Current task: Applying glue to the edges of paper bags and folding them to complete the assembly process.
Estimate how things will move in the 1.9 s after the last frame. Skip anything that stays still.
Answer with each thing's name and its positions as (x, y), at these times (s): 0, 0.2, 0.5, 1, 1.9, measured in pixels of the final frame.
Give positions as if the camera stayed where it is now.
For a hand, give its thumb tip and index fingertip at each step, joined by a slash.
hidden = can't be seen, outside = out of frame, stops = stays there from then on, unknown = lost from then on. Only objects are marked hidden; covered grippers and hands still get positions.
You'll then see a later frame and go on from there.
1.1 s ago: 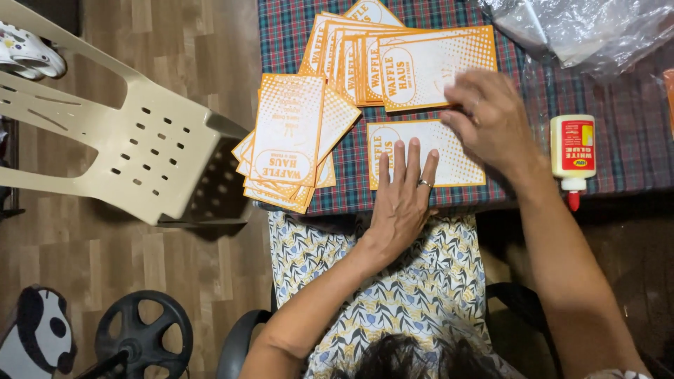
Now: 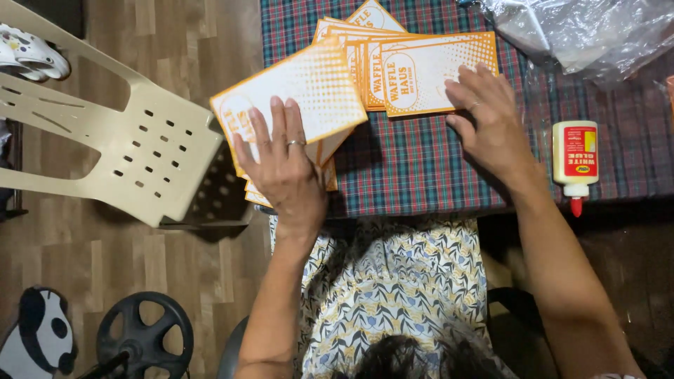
orange and white paper bag: (290, 105) (297, 135) stops
orange and white paper bag: (440, 78) (441, 79) (430, 126) (433, 151) (436, 152)
left hand: (315, 145)/(290, 106) (346, 154)/(305, 128) (420, 174)/(409, 147) (420, 181)/(416, 182) (452, 198)/(438, 180)
right hand: (451, 117)/(448, 86) (452, 111)/(443, 98) (457, 155)/(439, 148) (504, 169)/(496, 159) (501, 175)/(483, 173)

